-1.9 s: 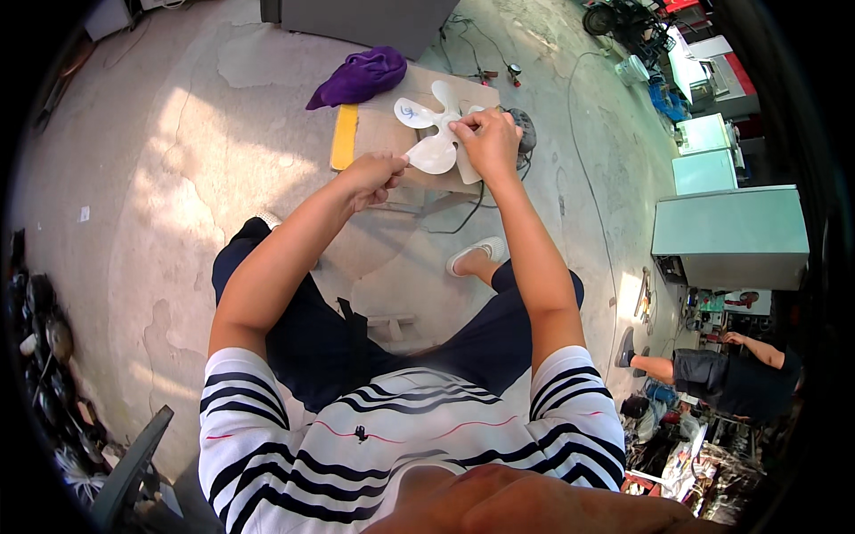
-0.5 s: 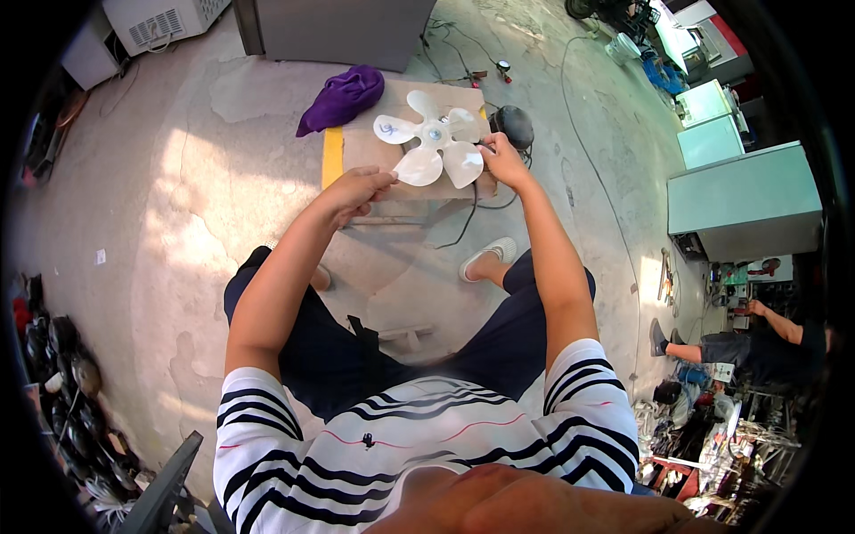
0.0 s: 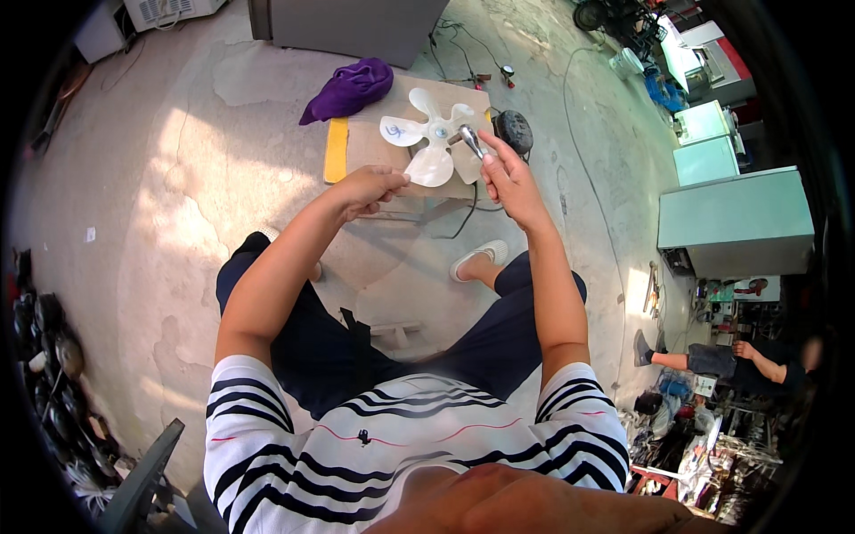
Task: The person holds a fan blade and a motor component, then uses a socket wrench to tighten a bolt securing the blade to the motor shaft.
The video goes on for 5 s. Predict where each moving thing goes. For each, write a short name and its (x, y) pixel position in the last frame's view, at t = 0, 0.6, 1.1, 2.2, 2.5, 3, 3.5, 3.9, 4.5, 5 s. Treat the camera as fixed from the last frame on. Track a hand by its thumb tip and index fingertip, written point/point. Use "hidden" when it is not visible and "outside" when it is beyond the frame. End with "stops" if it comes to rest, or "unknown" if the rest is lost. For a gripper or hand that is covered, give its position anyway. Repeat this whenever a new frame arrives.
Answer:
left hand: (410, 179)/(405, 187) (416, 182)/(411, 189) (419, 183)/(414, 193) (424, 186)/(419, 193) (425, 180)/(420, 189) (403, 164)/(401, 172) (386, 100)/(390, 113) (396, 112)/(391, 105) (387, 147)/(383, 143) (443, 207)/(446, 192)
right hand: (486, 158)/(476, 144) (470, 150)/(467, 120) (458, 134)/(459, 112) (446, 128)/(457, 131) (450, 129)/(460, 124) (453, 131)/(459, 116) stops

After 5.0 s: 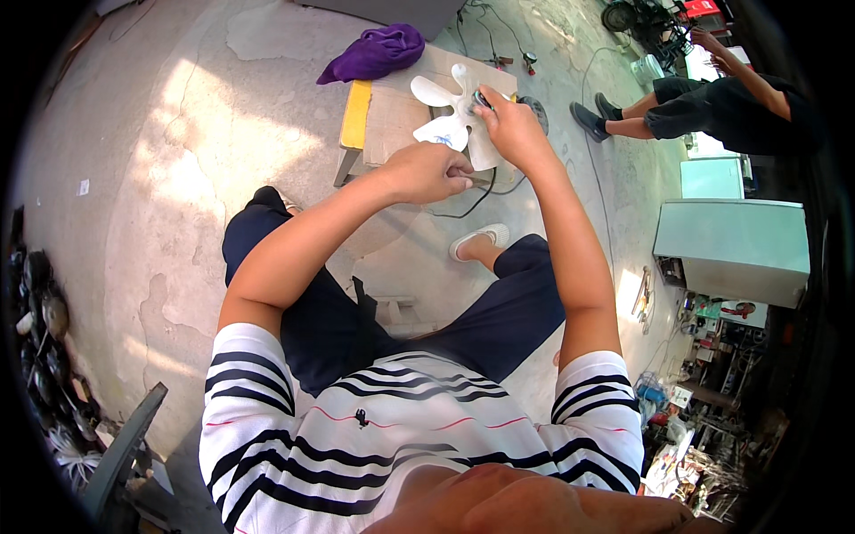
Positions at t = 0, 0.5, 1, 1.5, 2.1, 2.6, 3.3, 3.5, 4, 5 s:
left hand: (462, 185)/(465, 170) (420, 80)/(422, 73) (415, 125)/(405, 117) (460, 187)/(460, 168) (495, 175)/(494, 172) (501, 167)/(503, 174) (409, 82)/(411, 95) (432, 86)/(428, 93) (445, 79)/(412, 66) (444, 131)/(436, 90)

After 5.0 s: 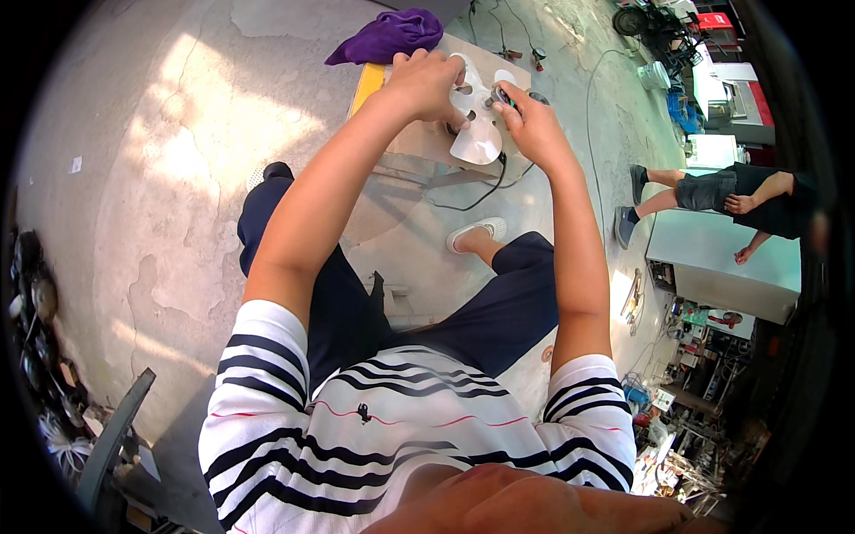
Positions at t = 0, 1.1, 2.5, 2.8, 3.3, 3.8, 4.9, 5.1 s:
left hand: (459, 123)/(453, 80) (467, 78)/(471, 38) (454, 59)/(459, 16) (451, 113)/(472, 49) (453, 107)/(480, 46) (465, 113)/(484, 51) (447, 94)/(474, 30) (458, 61)/(469, 6)

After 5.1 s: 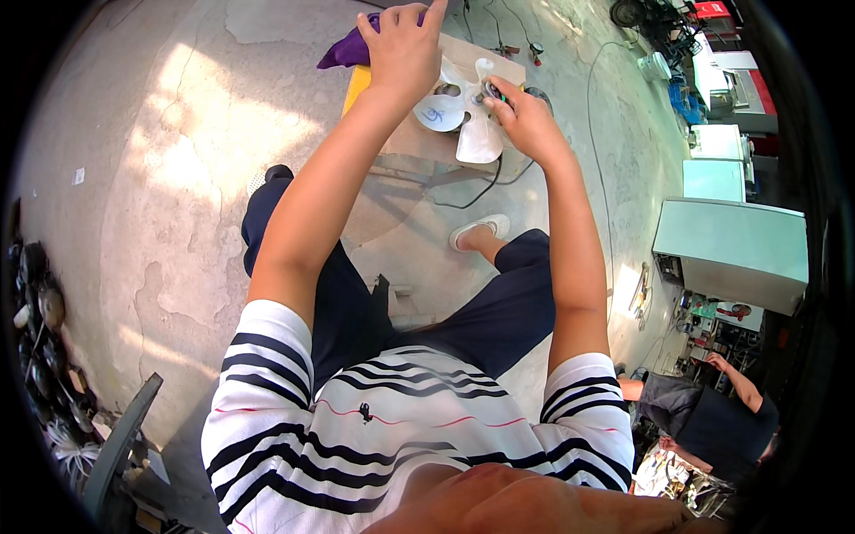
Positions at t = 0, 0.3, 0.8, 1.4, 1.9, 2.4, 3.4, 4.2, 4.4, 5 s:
left hand: (445, 57)/(452, 2) (444, 93)/(463, 24) (435, 93)/(457, 22) (414, 38)/outside (435, 63)/(443, 2) (447, 97)/(460, 24) (451, 122)/(474, 42) (433, 74)/(434, 5) (445, 121)/(472, 46) (414, 73)/(448, 15)

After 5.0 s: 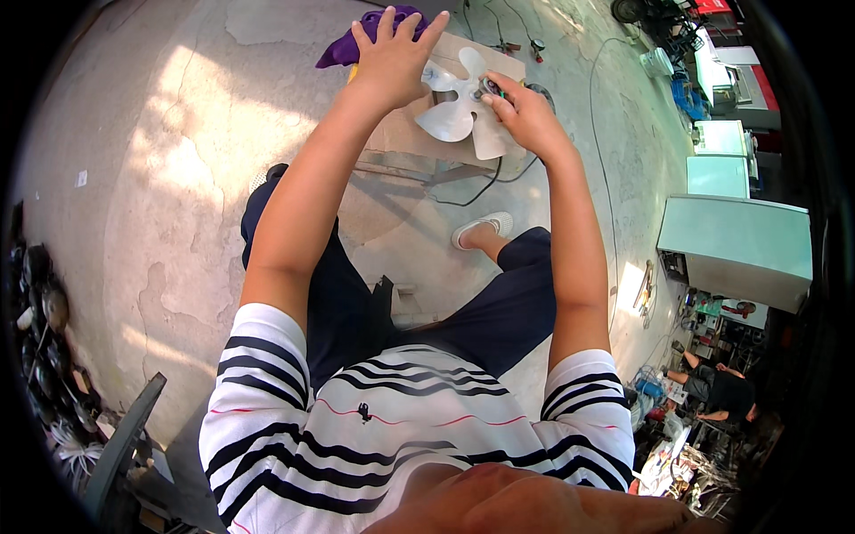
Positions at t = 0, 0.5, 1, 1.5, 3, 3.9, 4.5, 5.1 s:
white five-bladed fan blade: (473, 95) (470, 94) (474, 95) (473, 95) (471, 94) (475, 96) (472, 94) (492, 83)
silver electric motor with black cord: (448, 100) (448, 100) (448, 100) (448, 100) (448, 100) (448, 100) (453, 93) (489, 87)
socket wrench with green and black handle: (513, 105) (510, 105) (514, 106) (515, 105) hidden hidden hidden (505, 127)
left hand: (414, 71)/(446, 12) (420, 65)/(436, 6) (441, 77)/(441, 1) (398, 34)/outside (423, 110)/(424, 113) (418, 118)/(422, 85) (441, 124)/(438, 77) (453, 124)/(460, 56)
right hand: (486, 99)/(486, 79) (486, 99)/(485, 77) (487, 98)/(487, 76) (493, 94)/(491, 74) (478, 95)/(486, 99) (506, 100)/(511, 99) (502, 129)/(500, 119) (493, 105)/(485, 98)

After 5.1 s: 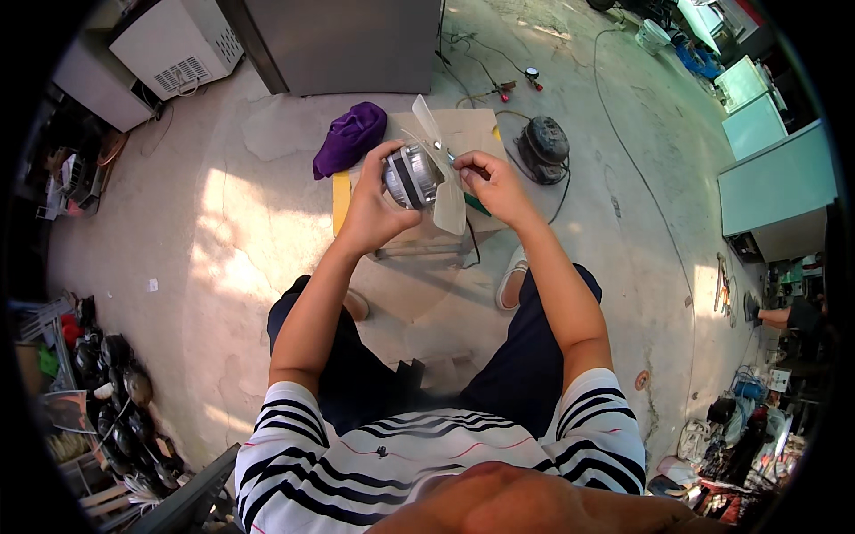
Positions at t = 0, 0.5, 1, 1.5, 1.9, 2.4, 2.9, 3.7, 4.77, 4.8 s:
white five-bladed fan blade: (441, 158) (458, 159) (455, 168) (440, 169) (443, 168) (446, 176) stops
silver electric motor with black cord: (410, 176) (423, 168) (429, 173) (411, 173) (407, 171) (414, 185) (410, 180) (409, 174) (410, 182) (410, 182)
left hand: (418, 211)/(401, 145) (427, 202)/(406, 142) (422, 191)/(424, 165) (433, 187)/(416, 168) (432, 186)/(406, 158) (397, 160)/(410, 158) (429, 190)/(407, 161) (445, 200)/(398, 154) (455, 219)/(384, 148) (456, 220)/(383, 148)

